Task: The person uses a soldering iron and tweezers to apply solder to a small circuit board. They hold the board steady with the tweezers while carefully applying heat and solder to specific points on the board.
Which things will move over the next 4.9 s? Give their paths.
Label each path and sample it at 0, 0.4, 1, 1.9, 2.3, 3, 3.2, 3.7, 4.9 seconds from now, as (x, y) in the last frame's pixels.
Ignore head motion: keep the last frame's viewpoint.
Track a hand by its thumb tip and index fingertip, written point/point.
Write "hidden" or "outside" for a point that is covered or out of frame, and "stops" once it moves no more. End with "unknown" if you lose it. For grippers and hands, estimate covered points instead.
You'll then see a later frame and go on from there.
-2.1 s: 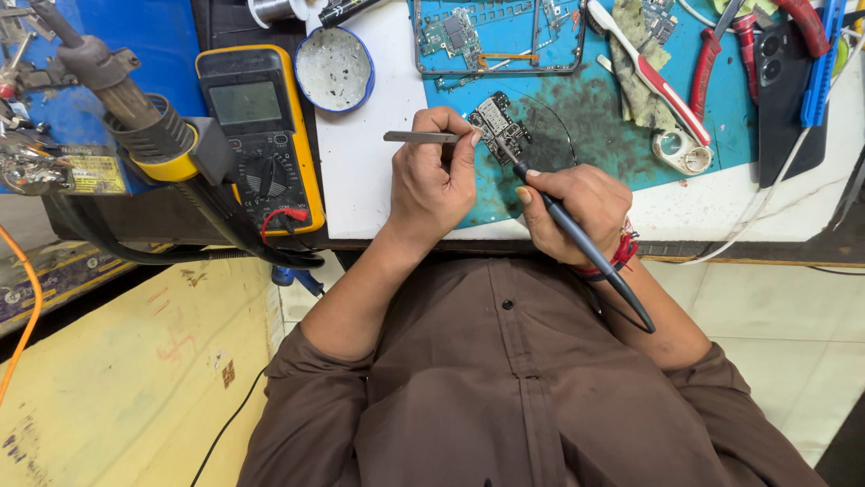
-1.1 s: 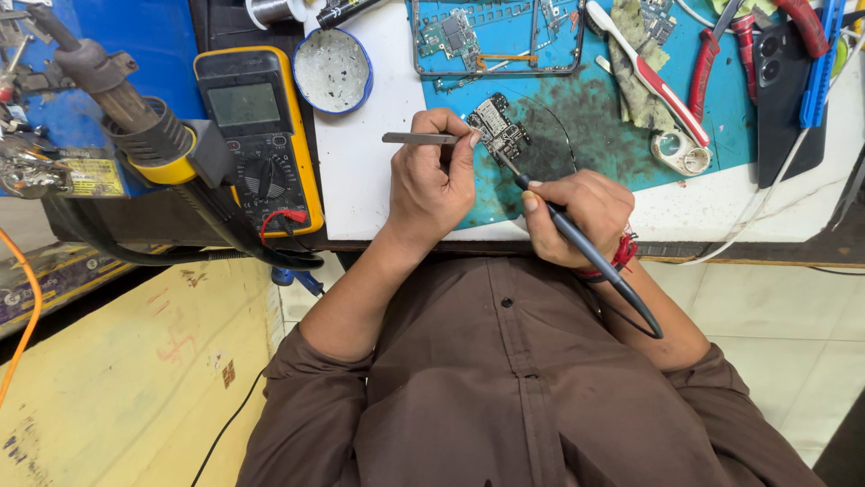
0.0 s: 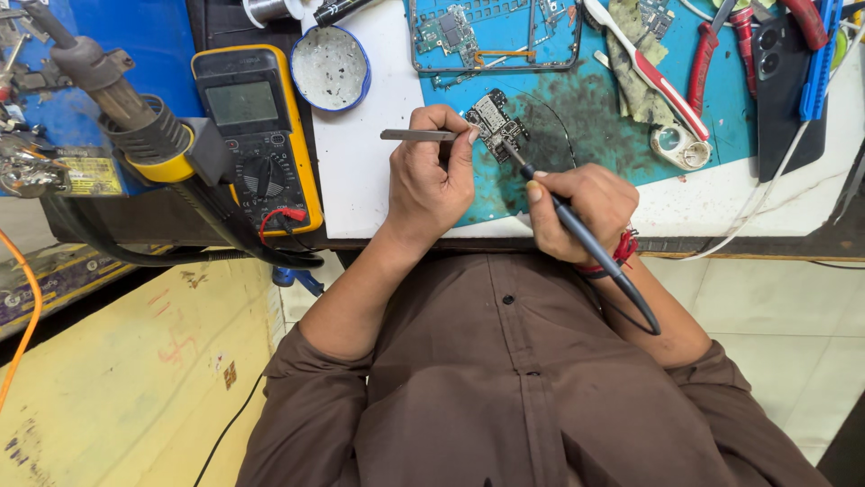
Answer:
soldering iron with dark handle: (578, 231) (578, 231) (575, 229) (573, 228) (573, 227) (547, 196) (564, 195) (579, 230) (575, 233)
right hand: (536, 179)/(545, 180) (532, 180)/(541, 179) (532, 178)/(541, 174) (526, 179)/(535, 172) (524, 181)/(535, 175) (519, 157)/(533, 124) (536, 153)/(566, 126) (531, 182)/(540, 178) (532, 189)/(537, 184)

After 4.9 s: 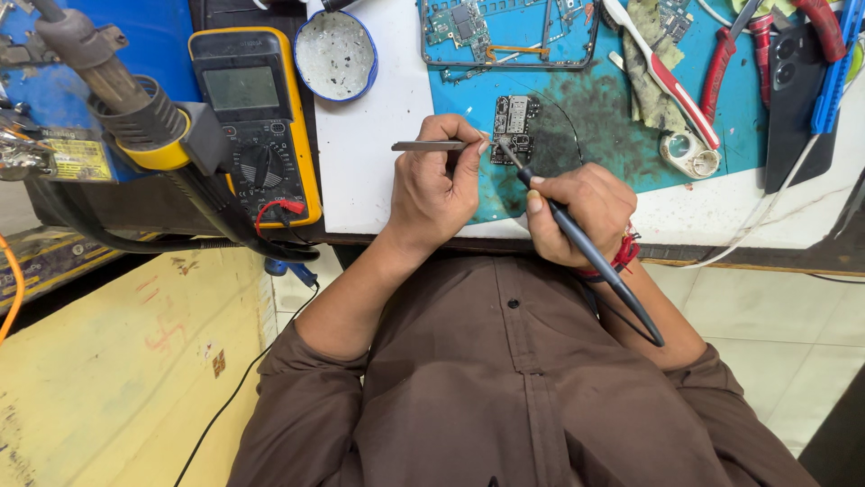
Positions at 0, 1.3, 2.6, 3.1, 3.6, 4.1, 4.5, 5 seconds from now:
right hand: (536, 189)/(542, 185) (534, 185)/(540, 179) (545, 185)/(552, 184) (544, 189)/(551, 188) (540, 191)/(544, 188) (535, 192)/(541, 188) (537, 184)/(540, 175) (549, 183)/(551, 167)

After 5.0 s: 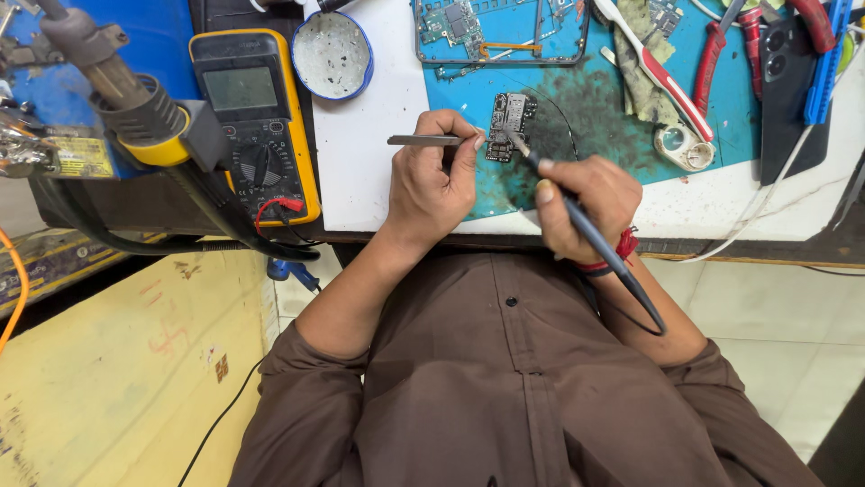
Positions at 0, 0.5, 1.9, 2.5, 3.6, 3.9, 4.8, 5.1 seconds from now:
soldering iron with dark handle: (589, 231) (530, 181) (592, 218) (569, 225) (566, 223) (564, 222) (529, 174) (554, 194)
small black circuit board: (508, 126) (502, 126) (508, 131) (508, 131) (508, 131) (508, 131) (495, 131) (491, 148)
right hand: (545, 180)/(547, 164) (511, 164)/(509, 111) (537, 164)/(550, 152) (522, 177)/(529, 167) (523, 174)/(528, 164) (522, 175)/(525, 163) (502, 148)/(517, 106) (526, 161)/(552, 136)

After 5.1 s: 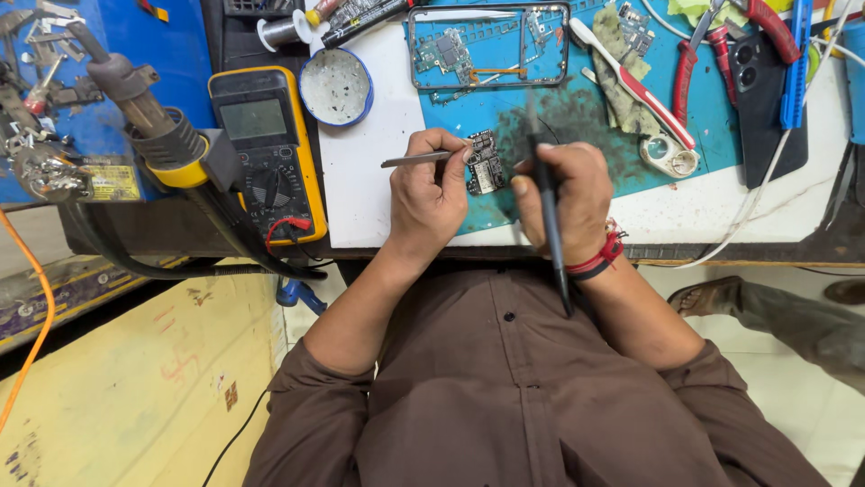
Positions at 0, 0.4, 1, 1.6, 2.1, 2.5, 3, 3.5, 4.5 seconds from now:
soldering iron with dark handle: (549, 206) (589, 237) (584, 235) (583, 235) (583, 234) (582, 234) stops
right hand: (520, 175)/(543, 151) (523, 183)/(534, 177) (519, 181)/(530, 176) stops

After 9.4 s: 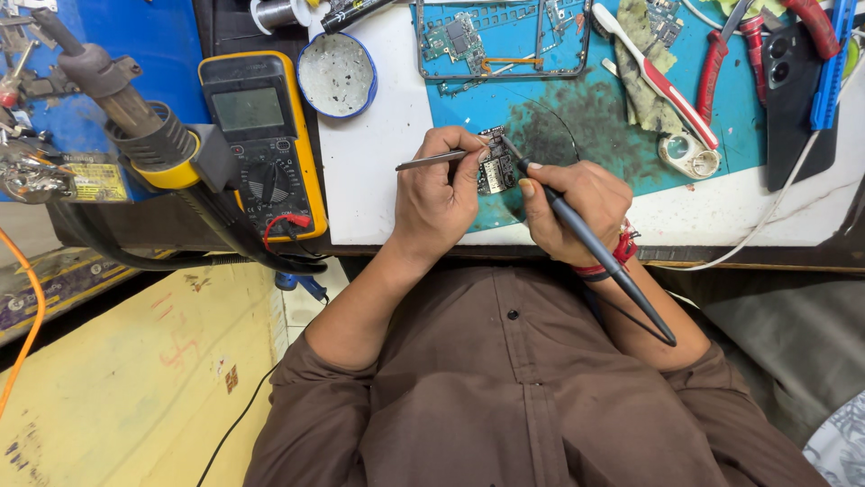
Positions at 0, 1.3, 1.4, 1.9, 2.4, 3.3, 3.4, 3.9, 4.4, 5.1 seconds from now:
soldering iron with dark handle: (585, 235) (537, 197) (522, 193) (524, 189) (544, 177) (588, 246) stops
metal tweezers: (439, 158) (409, 156) (398, 153) (397, 154) (407, 155) (445, 161) stops
left hand: (481, 148)/(473, 143) (451, 142)/(436, 132) (433, 140)/(416, 130) (438, 144)/(417, 134) (452, 141)/(435, 134) (486, 153)/(477, 148) stops
right hand: (524, 177)/(536, 170) (505, 194)/(515, 131) (495, 197)/(493, 130) (474, 174)/(526, 115) (505, 159)/(546, 101) (544, 199)/(554, 195) stops

